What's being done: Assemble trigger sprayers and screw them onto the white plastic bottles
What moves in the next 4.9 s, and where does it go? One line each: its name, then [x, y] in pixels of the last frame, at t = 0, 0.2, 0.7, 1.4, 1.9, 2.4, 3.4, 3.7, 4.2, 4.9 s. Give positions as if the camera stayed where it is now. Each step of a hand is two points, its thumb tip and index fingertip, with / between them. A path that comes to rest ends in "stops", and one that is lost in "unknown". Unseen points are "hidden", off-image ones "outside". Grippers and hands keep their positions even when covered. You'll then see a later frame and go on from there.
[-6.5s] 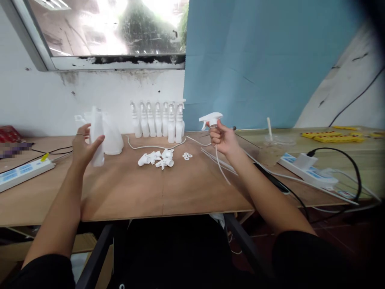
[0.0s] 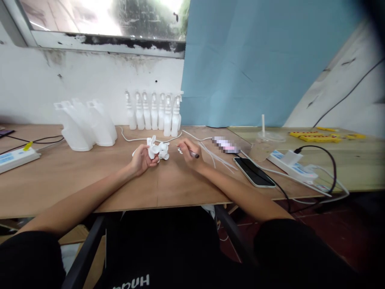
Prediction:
white trigger sprayer: [153, 148] [153, 149] [153, 150] [156, 163] [151, 156] [152, 154] [138, 142] [145, 150] [146, 152] hidden
thin metal pick tool: [192, 153] [181, 163] [180, 166] [179, 163] [171, 168] [173, 167] [186, 152] [190, 144] stops
small white ring gasket: hidden hidden hidden hidden hidden [131, 185] [176, 165] hidden hidden hidden
left hand: [152, 145]/[155, 151] [154, 142]/[154, 152] [158, 146]/[155, 153] [164, 157]/[158, 158] [155, 149]/[153, 157] [156, 147]/[155, 155] [143, 143]/[141, 144] [150, 153]/[148, 151] [148, 156]/[154, 148] [174, 113]/[174, 95]
right hand: [180, 145]/[177, 148] [172, 160]/[168, 156] [170, 164]/[166, 166] [172, 160]/[172, 169] [164, 166]/[157, 168] [167, 164]/[161, 166] [171, 152]/[183, 164] [183, 140]/[188, 151] stops

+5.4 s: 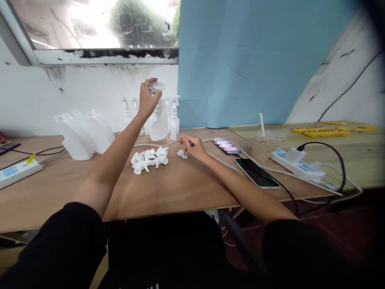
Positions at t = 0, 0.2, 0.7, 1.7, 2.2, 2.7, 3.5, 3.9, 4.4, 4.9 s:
white plastic bottle: [159, 122] [151, 150] [179, 133] [162, 145] [124, 150] [80, 126] [94, 136] stops
white trigger sprayer: [158, 87] [172, 111] [200, 107] [192, 125] [240, 96] [199, 123] [198, 130] [198, 129] [162, 146] [141, 154]
thin metal pick tool: [189, 142] [188, 140] [202, 135] [198, 134] [217, 117] [214, 126] [204, 135] [204, 135] [175, 151] [181, 155]
thin translucent dip tube: hidden hidden hidden hidden [188, 117] [212, 158] [212, 159] [211, 159] hidden hidden
left hand: [162, 93]/[158, 82] [167, 99]/[167, 95] [185, 149]/[179, 111] [154, 157]/[160, 143] [100, 133]/[132, 139] [101, 134]/[78, 125] [111, 144]/[89, 136] [109, 144]/[82, 132] [151, 146]/[150, 144] [146, 150]/[147, 153]
right hand: [180, 136]/[181, 145] [180, 132]/[175, 136] [186, 128]/[186, 127] [187, 131]/[189, 130] [227, 102]/[216, 104] [200, 120]/[205, 128] [198, 134]/[199, 135] [198, 134]/[199, 135] [168, 153]/[167, 148] [168, 152]/[168, 153]

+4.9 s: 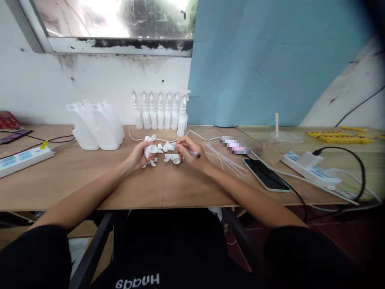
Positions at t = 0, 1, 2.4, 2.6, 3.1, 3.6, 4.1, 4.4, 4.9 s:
white plastic bottle: [182, 123] [182, 123] [182, 123] [182, 123] [182, 123] [182, 123] [184, 120] [182, 121] [179, 133]
white trigger sprayer: [150, 147] [159, 158] [155, 153] [156, 154] [157, 158] [160, 166] stops
white trigger sprayer: [184, 100] [184, 100] [184, 100] [184, 100] [184, 100] [184, 100] [185, 99] [198, 103] [212, 121]
thin metal pick tool: [190, 151] [186, 152] [199, 143] [199, 143] [198, 143] [197, 143] [200, 138] [208, 134] [211, 134]
left hand: [154, 143]/[155, 147] [166, 152]/[162, 152] [161, 155]/[162, 151] [161, 160]/[164, 152] [163, 166]/[166, 153] [183, 133]/[182, 123] [184, 131]/[184, 124] [176, 126]/[180, 123] [163, 146]/[170, 142]
right hand: [177, 147]/[177, 147] [172, 151]/[176, 156] [189, 140]/[195, 148] unknown

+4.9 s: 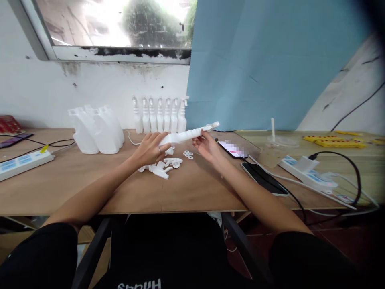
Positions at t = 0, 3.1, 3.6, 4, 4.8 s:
white plastic bottle: [177, 138] [78, 140] stops
white trigger sprayer: [210, 127] [195, 139] [169, 145] [151, 140] [154, 145]
thin translucent dip tube: hidden [221, 164] hidden hidden [247, 177]
left hand: [162, 150]/[169, 147] [93, 148]/[72, 140] [172, 149]/[169, 145] [154, 142]/[152, 142] [156, 146]/[154, 147]
right hand: [200, 129]/[201, 133] [197, 142]/[196, 139] [176, 156]/[174, 145] unknown

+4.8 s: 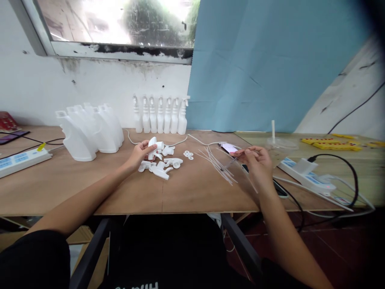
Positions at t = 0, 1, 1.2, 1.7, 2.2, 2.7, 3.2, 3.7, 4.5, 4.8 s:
thin metal pick tool: hidden hidden hidden hidden [218, 176] [182, 152] [186, 152] [180, 158] [184, 153] [183, 153]
black smartphone in pale case: [279, 189] [262, 179] [274, 181] [266, 183] [267, 186] stops
left hand: [157, 145]/[155, 146] [157, 145]/[155, 146] [157, 145]/[155, 146] [158, 145]/[155, 147] [155, 143]/[154, 145] [150, 142]/[152, 146] [153, 140]/[153, 152] [156, 142]/[153, 149] [161, 147]/[155, 152] [160, 147]/[155, 152]
right hand: [246, 149]/[250, 149] [257, 187]/[283, 191] [269, 183]/[300, 187] [262, 191]/[286, 188] [223, 158]/[224, 153] [181, 157]/[183, 151] [175, 145]/[168, 150] [169, 151]/[167, 153] stops

